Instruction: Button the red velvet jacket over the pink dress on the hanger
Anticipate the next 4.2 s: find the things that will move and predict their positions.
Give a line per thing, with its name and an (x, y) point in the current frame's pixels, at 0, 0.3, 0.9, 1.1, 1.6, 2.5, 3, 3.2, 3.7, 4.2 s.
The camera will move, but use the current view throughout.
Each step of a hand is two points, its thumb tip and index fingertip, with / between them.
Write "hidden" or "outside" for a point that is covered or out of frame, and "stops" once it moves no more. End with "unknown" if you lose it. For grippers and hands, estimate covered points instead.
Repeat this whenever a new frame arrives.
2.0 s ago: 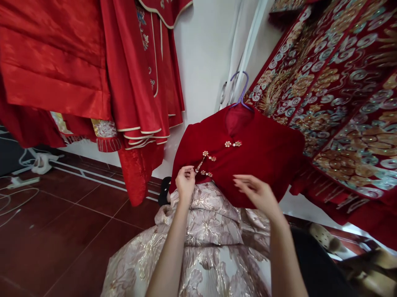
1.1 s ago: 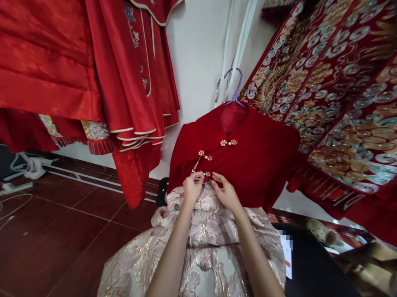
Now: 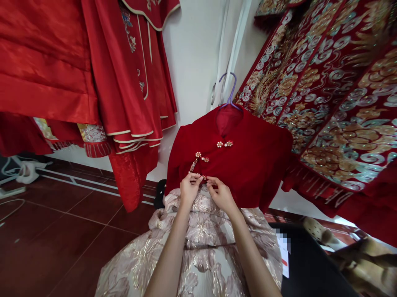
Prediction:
red velvet jacket: (230, 157) (230, 156) (227, 157) (227, 157) (226, 156) (229, 155) (229, 154) (231, 153) (236, 151) (235, 152)
left hand: (202, 177)/(201, 177) (202, 177)/(200, 177) (202, 177)/(200, 177) (202, 177)/(200, 177) (207, 180)/(208, 184) (202, 159)/(204, 157) (204, 155)/(207, 154) (219, 144)/(223, 145) (230, 148)/(230, 146) (232, 143)/(230, 143)
right hand: (208, 184)/(207, 178) (207, 186)/(205, 178) (206, 186)/(205, 178) (206, 185)/(206, 178) (207, 189)/(212, 182) (230, 179)/(229, 177) (226, 180)/(224, 178) (242, 177)/(243, 177) (268, 176)/(272, 179) (261, 179)/(260, 180)

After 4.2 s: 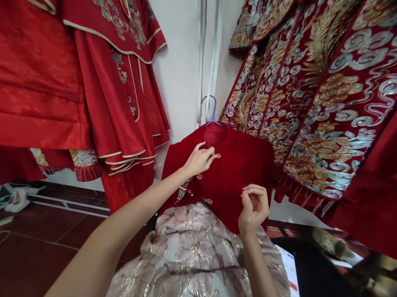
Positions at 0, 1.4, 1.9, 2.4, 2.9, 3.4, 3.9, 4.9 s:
red velvet jacket: (222, 167) (216, 144) (216, 144) (217, 148) (173, 197) stops
pink brocade dress: (203, 256) (203, 256) (208, 235) (209, 238) (208, 244) (205, 246) stops
purple hanger: (212, 119) (212, 119) (212, 119) (215, 120) (214, 121) (214, 119) (208, 120) (204, 120)
left hand: (218, 159)/(215, 159) (180, 150)/(172, 157) (187, 141)/(183, 143) (182, 150)/(176, 147) (185, 147)/(175, 153) (175, 146)/(172, 152) (177, 156)/(178, 160) (185, 152)/(189, 153)
right hand: (246, 194)/(246, 194) (266, 151)/(265, 142) (272, 137)/(275, 129) (271, 138)/(265, 135) (241, 142)/(255, 138) (252, 142)/(259, 139) (252, 182)/(250, 182) (278, 175)/(278, 154)

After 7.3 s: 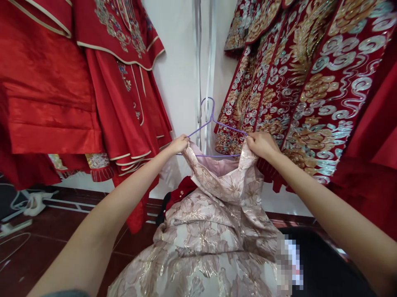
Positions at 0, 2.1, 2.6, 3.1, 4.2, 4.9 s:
red velvet jacket: (180, 191) hidden hidden (207, 156) (209, 143) (212, 144)
pink brocade dress: (212, 231) (202, 226) stops

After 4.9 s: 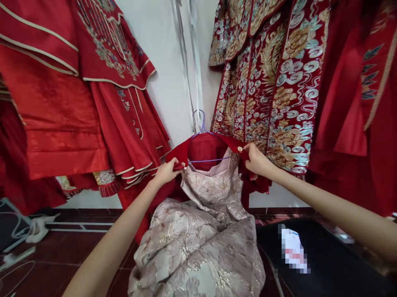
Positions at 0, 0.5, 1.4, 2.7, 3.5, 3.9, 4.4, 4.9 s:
red velvet jacket: (207, 150) (205, 158) (212, 167) stops
left hand: (182, 171)/(179, 166) (199, 162)/(199, 162) (209, 158)/(209, 156) (208, 161)/(207, 157) (207, 160)/(208, 157) (208, 159)/(209, 155) (209, 160)/(210, 157) (203, 172)/(198, 169)
right hand: (248, 160)/(243, 149) (202, 169)/(202, 158) (216, 157)/(215, 153) (210, 157)/(209, 155) (210, 157)/(211, 153) (210, 157)/(213, 152) (209, 158)/(211, 152) (207, 188)/(215, 171)

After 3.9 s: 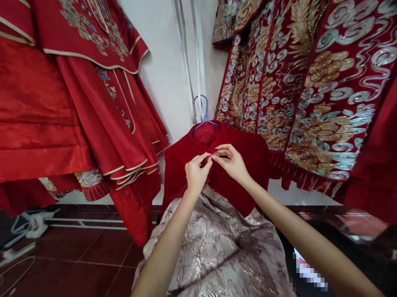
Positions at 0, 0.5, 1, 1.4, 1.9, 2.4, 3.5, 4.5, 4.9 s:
left hand: (212, 159)/(213, 154) (213, 160)/(214, 155) (205, 174)/(200, 170) (199, 176)/(202, 177) (221, 189)/(223, 179) (198, 182)/(195, 174) (195, 179)/(192, 173) stops
right hand: (214, 157)/(218, 149) (213, 158)/(216, 149) (211, 193)/(221, 173) (223, 183)/(226, 177) (219, 198)/(223, 188) (207, 192)/(207, 186) (196, 176)/(196, 171) stops

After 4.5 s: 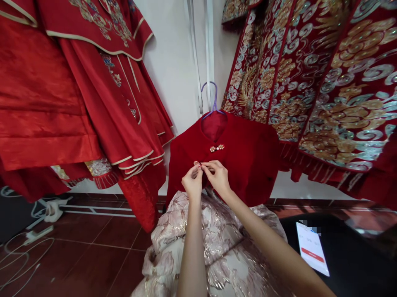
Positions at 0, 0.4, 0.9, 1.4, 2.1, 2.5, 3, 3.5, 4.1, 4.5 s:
left hand: (201, 168)/(200, 164) (202, 168)/(201, 166) (203, 183)/(202, 179) (209, 190)/(208, 188) (220, 197)/(218, 193) (215, 196)/(208, 183) (218, 191)/(216, 190) stops
right hand: (205, 166)/(201, 163) (204, 164)/(201, 162) (225, 185)/(222, 182) (213, 194)/(216, 187) (231, 190)/(234, 188) (218, 194)/(218, 193) (222, 189)/(224, 189) (221, 189)/(222, 188) stops

